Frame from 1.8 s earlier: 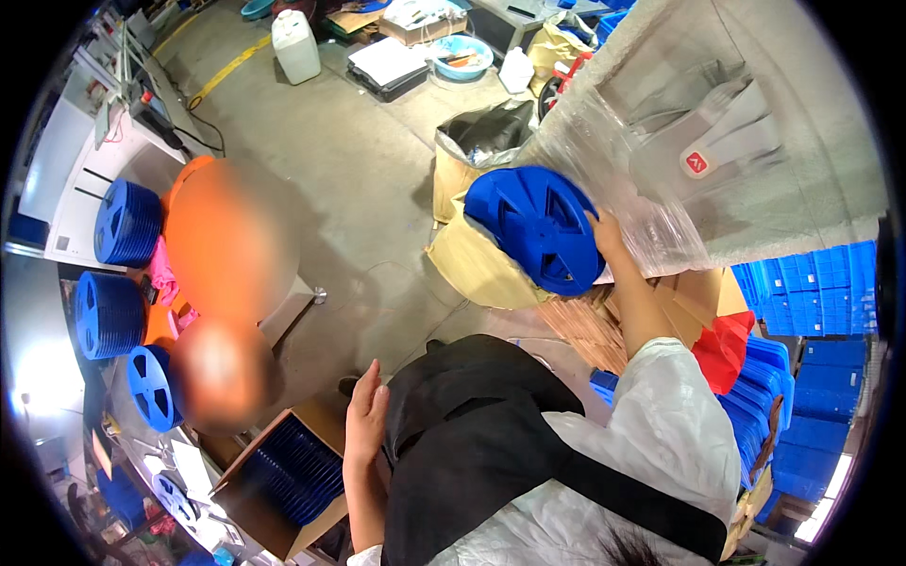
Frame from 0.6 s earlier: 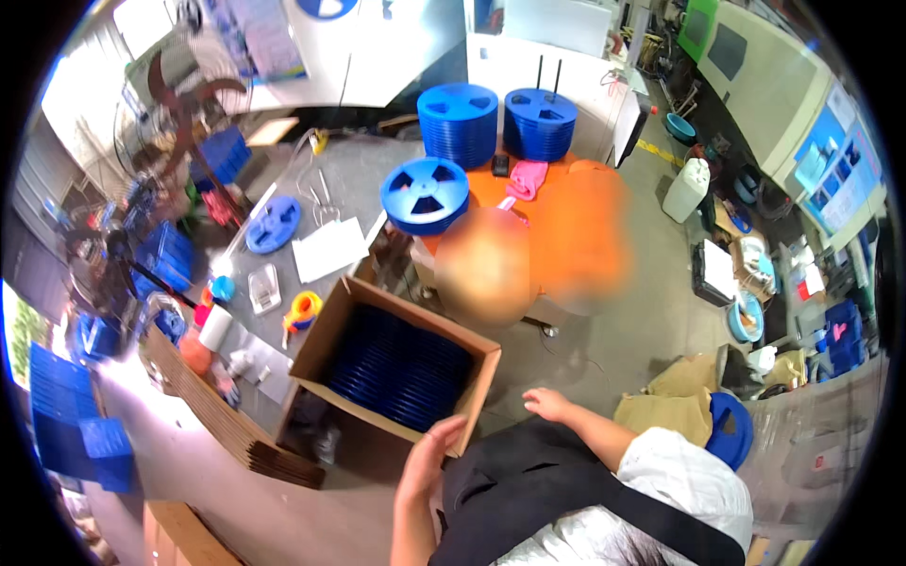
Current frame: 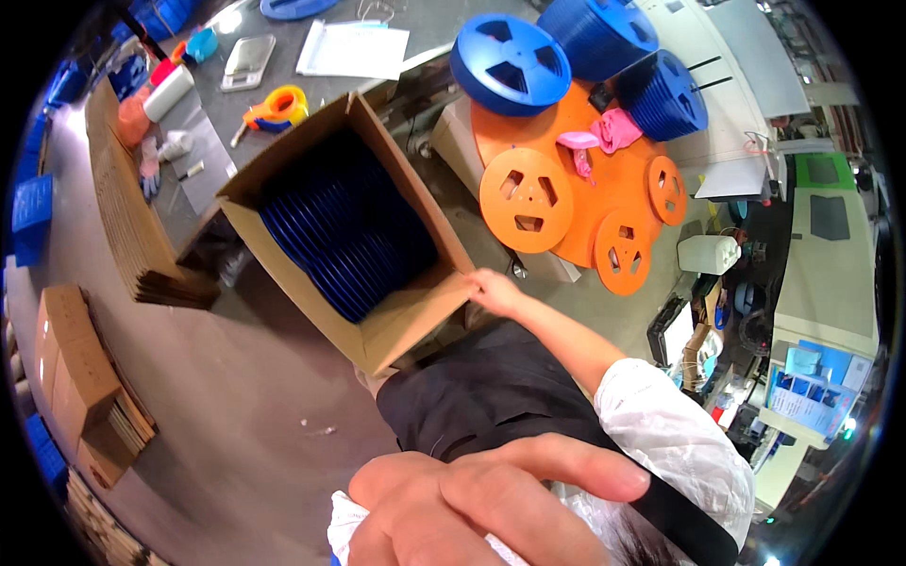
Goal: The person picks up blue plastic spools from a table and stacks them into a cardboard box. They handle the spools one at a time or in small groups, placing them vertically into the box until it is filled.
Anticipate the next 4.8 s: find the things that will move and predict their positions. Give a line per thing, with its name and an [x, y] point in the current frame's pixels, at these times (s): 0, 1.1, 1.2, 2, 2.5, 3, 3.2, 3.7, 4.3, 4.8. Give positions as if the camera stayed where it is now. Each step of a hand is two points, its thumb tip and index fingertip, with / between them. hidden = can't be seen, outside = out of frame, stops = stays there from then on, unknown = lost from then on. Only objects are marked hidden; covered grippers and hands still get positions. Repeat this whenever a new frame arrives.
open cardboard box: [347, 233] [387, 297] [392, 294] [362, 270] [377, 270] stops
left hand: outside [297, 355]/[293, 354] [305, 353]/[301, 353] [338, 396]/[340, 401] [374, 412]/[361, 403] [392, 414]/[376, 403] [394, 414]/[379, 405] stops
right hand: [470, 294]/[465, 279] [435, 295]/[436, 286] [439, 304]/[443, 284] [463, 312]/[469, 299] [485, 308]/[489, 278] [439, 269]/[448, 252] [444, 266]/[450, 260] [446, 265]/[437, 259] [433, 270]/[428, 267] [424, 275]/[419, 271]

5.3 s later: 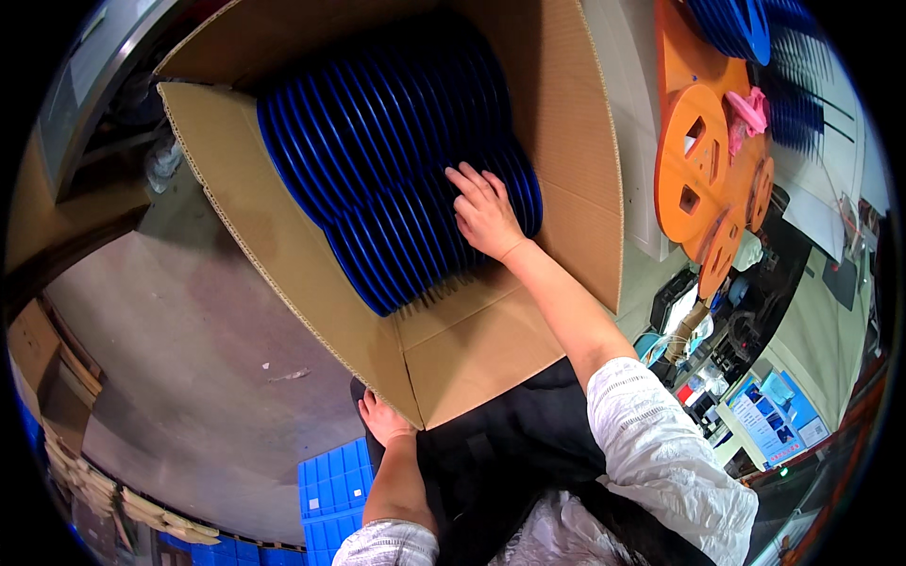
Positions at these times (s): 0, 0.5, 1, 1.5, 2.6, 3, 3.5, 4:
right hand: [462, 213]/[460, 206] [453, 216]/[450, 209] [439, 220]/[430, 220] [423, 231]/[412, 229] [383, 253]/[378, 249] [372, 265]/[368, 255] [404, 250]/[404, 240] [442, 225]/[442, 211]

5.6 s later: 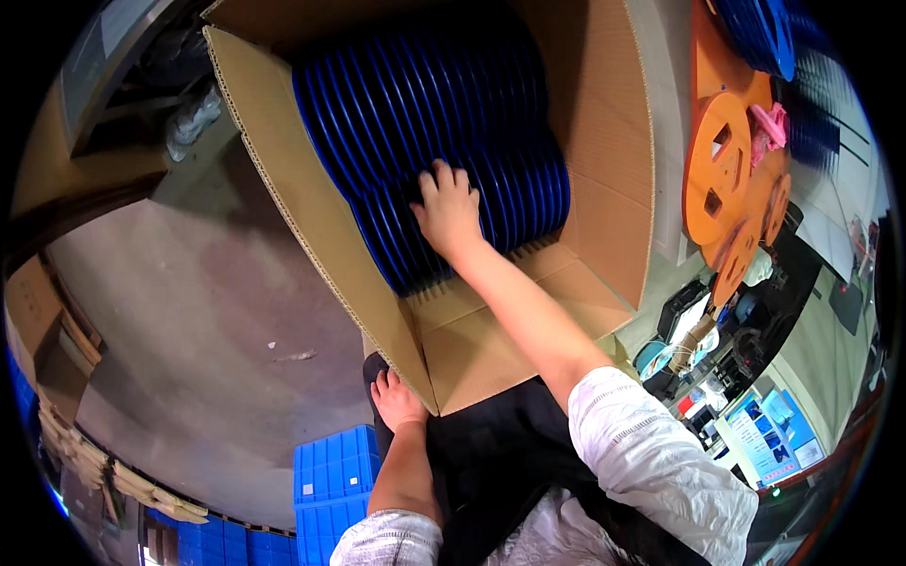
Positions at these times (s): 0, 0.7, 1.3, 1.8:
left hand: [413, 377]/[401, 366] [418, 376]/[405, 363] [412, 376]/[397, 365] [397, 359]/[388, 350]
right hand: [421, 204]/[427, 175] [481, 357]/[474, 330] [506, 288]/[508, 266] [682, 143]/[707, 107]

